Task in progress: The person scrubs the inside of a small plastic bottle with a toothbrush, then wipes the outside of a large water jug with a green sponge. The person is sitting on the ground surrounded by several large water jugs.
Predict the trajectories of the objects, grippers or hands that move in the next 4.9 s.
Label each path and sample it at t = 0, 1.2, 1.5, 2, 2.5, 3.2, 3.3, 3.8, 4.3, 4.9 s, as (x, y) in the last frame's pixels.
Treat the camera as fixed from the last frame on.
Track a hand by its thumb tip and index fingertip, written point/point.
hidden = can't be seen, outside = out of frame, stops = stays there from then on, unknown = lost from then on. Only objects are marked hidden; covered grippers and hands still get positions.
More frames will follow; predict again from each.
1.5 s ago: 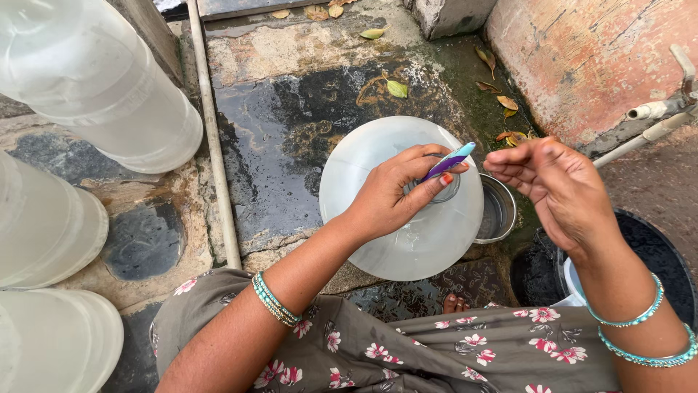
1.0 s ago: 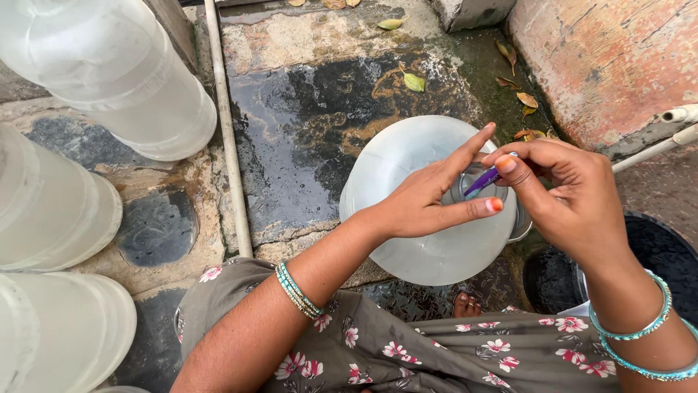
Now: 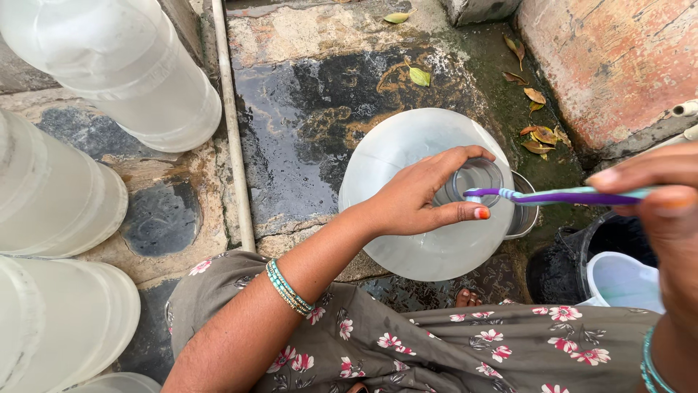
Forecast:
purple and teal toothbrush: (567, 196) (498, 184) (477, 192) (468, 188) (494, 172) (532, 176) (575, 183) (550, 179) (474, 188) (475, 191)
left hand: (483, 217)/(487, 156) (477, 217)/(493, 161) (475, 214)/(481, 196) (470, 226)/(477, 173) (479, 221)/(487, 158) (475, 222)/(480, 164) (476, 222)/(481, 163) (477, 225)/(485, 163) (477, 229)/(473, 177) (475, 228)/(484, 163)
right hand: (634, 181)/(599, 178) (529, 173)/(543, 168) (496, 175)/(485, 178) (478, 173)/(474, 172) (530, 137)/(509, 144) (593, 148)/(561, 156) (683, 150)/(627, 170) (615, 149)/(579, 164) (481, 154)/(473, 168) (481, 164)/(475, 176)

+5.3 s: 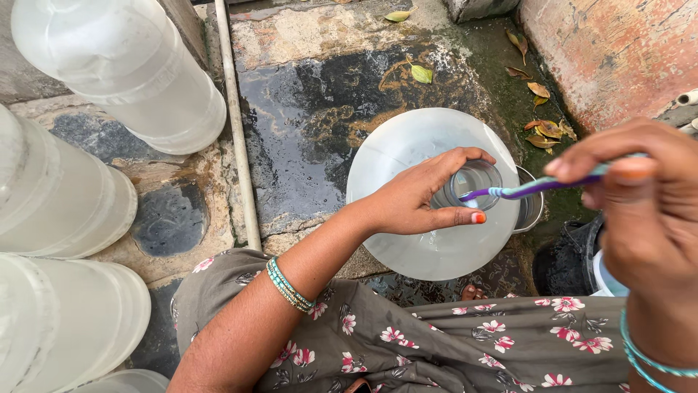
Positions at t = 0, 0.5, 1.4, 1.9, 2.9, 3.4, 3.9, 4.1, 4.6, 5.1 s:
purple and teal toothbrush: (545, 184) (576, 194) (511, 180) (478, 182) (495, 169) (575, 180) (567, 172) (509, 167) (548, 185) (497, 163)
left hand: (480, 224)/(490, 159) (485, 222)/(496, 158) (484, 222)/(489, 157) (489, 229)/(501, 165) (487, 215)/(492, 154) (480, 218)/(487, 157) (483, 212)/(491, 150) (487, 213)/(493, 149) (488, 214)/(498, 154) (501, 211)/(502, 136)
right hand: (625, 154)/(583, 176) (638, 150)/(603, 164) (544, 159)/(536, 165) (486, 178)/(494, 182) (498, 142)/(497, 158) (650, 165)/(619, 173) (667, 156)/(613, 169) (565, 149)/(545, 167) (598, 152)/(574, 169) (516, 143)/(511, 147)

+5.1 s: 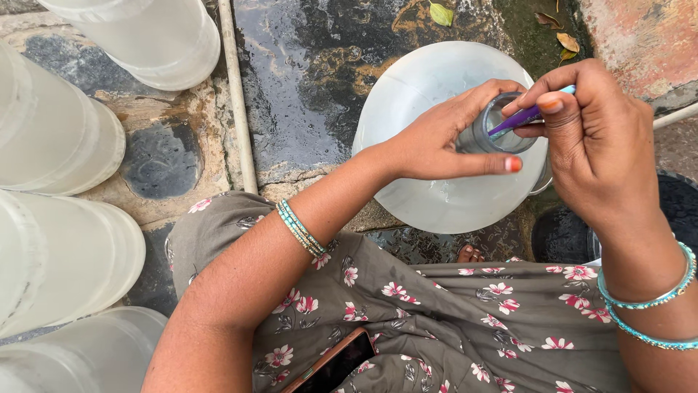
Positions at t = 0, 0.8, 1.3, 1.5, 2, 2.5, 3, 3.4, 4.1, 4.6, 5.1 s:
purple and teal toothbrush: (521, 117) (508, 118) (491, 125) (584, 114) (533, 118) (497, 130) (502, 127) (581, 142) (516, 144) (551, 154) (543, 150)
large translucent water jug: (449, 138) (438, 136) (440, 142) (440, 141) (437, 146) (436, 147) (439, 149) (434, 146) stops
left hand: (514, 172)/(527, 89) (474, 170)/(508, 92) (499, 176)/(502, 123) (493, 173)/(503, 115) (486, 178)/(494, 117) (483, 175)/(494, 114) (488, 178)/(497, 114) (481, 166)/(485, 106) (483, 174)/(486, 114) (485, 172)/(488, 112) (484, 168)/(486, 109)
right hand: (549, 94)/(539, 100) (536, 97)/(515, 102) (519, 107)/(510, 118) (685, 38)/(626, 44) (593, 90)/(562, 102) (508, 87)/(500, 99) (532, 98)/(517, 110) (663, 110)/(616, 120) (555, 127)/(538, 133) (619, 144)/(587, 148) (613, 121)/(575, 128)

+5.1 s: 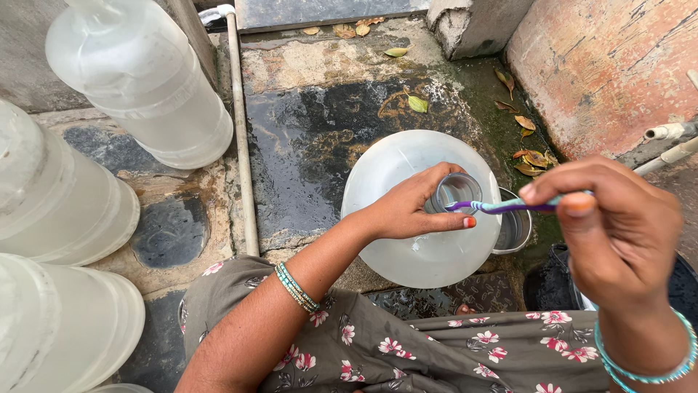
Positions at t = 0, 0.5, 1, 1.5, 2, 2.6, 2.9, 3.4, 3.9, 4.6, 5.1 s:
purple and teal toothbrush: (506, 206) (456, 203) (504, 212) (453, 193) (446, 195) (503, 198) (458, 200) (455, 201) (485, 201) (469, 198) (518, 199)
large translucent water jug: (421, 209) (421, 211) (419, 210) (418, 210) (407, 216) (405, 211) (407, 216) (412, 217) stops
left hand: (467, 226)/(463, 175) (461, 230)/(460, 181) (460, 225)/(456, 177) (453, 221)/(451, 168) (435, 234)/(440, 189) (434, 227)/(441, 168) (439, 236)/(451, 177) (438, 240)/(447, 188) (457, 240)/(450, 185) (459, 235)/(445, 187) (460, 234)/(445, 183)
right hand: (550, 182)/(528, 188) (467, 188)/(463, 196) (542, 198)/(517, 202) (458, 182)/(450, 189) (447, 190)/(441, 190) (541, 187)/(526, 184) (466, 187)/(461, 186) (465, 190)/(464, 189) (510, 183)/(497, 190) (484, 184)/(478, 190) (568, 187)/(545, 189)

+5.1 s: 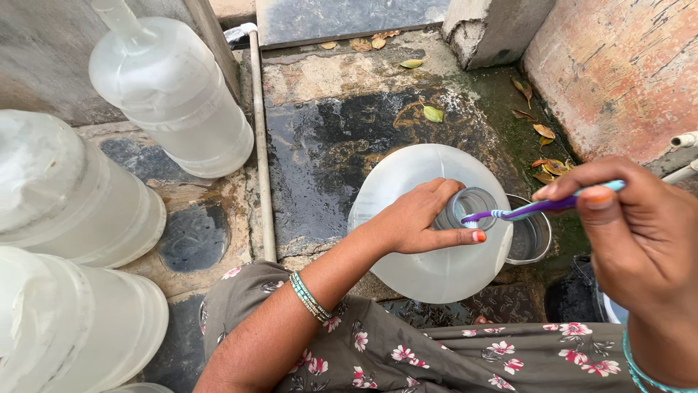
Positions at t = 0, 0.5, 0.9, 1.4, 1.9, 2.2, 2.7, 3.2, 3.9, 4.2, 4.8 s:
purple and teal toothbrush: (534, 207) (529, 201) (485, 198) (470, 203) (475, 209) (553, 211) (525, 208) (486, 215) (489, 215) (567, 220) (480, 207)
left hand: (476, 243)/(460, 191) (461, 231)/(445, 184) (475, 231)/(455, 186) (467, 230)/(454, 190) (474, 237)/(461, 195) (476, 234)/(460, 187) (480, 243)/(467, 196) (483, 248)/(469, 208) (491, 246)/(477, 205) (491, 247)/(476, 195) (440, 269)/(474, 166)
right hand: (586, 195)/(563, 197) (578, 177)/(549, 182) (503, 181)/(492, 189) (477, 183)/(473, 192) (476, 184)/(473, 196) (617, 194)/(579, 207) (582, 190)/(559, 204) (490, 186)/(487, 194) (493, 194)/(492, 204) (619, 181)/(587, 195) (482, 187)/(486, 199)

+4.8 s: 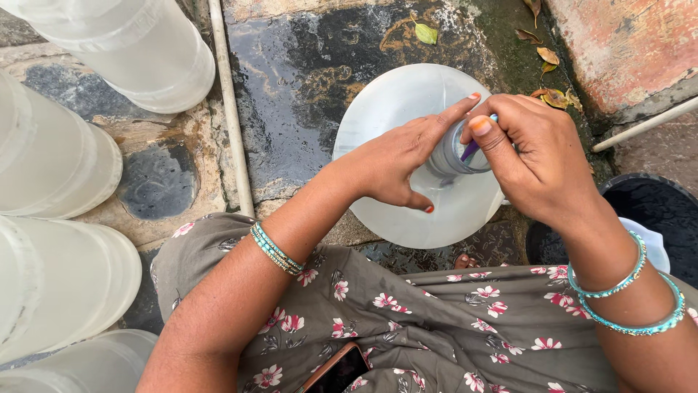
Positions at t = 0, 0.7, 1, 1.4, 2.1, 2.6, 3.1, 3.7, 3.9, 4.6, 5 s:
purple and teal toothbrush: (472, 147) (472, 144) (589, 151) (477, 145) (469, 150) (553, 151) (557, 138) (582, 160) (493, 147) (483, 150) (515, 150)
left hand: (425, 214)/(468, 99) (459, 186)/(471, 117) (449, 198)/(468, 128) (450, 184)/(465, 116) (445, 195)/(472, 123) (467, 189)/(466, 122) (449, 152)/(461, 121) (467, 172)/(468, 117) (468, 181)/(467, 122) (466, 191)/(465, 136) (469, 187)/(463, 131)
right hand: (476, 125)/(479, 139) (482, 119)/(478, 134) outside/(635, 110) (492, 114)/(481, 132) (478, 125)/(469, 139) (636, 117)/(592, 136) (639, 99)/(586, 121) outside/(641, 148) (520, 121)/(507, 137) (505, 118)/(493, 140) (563, 109)/(532, 135)

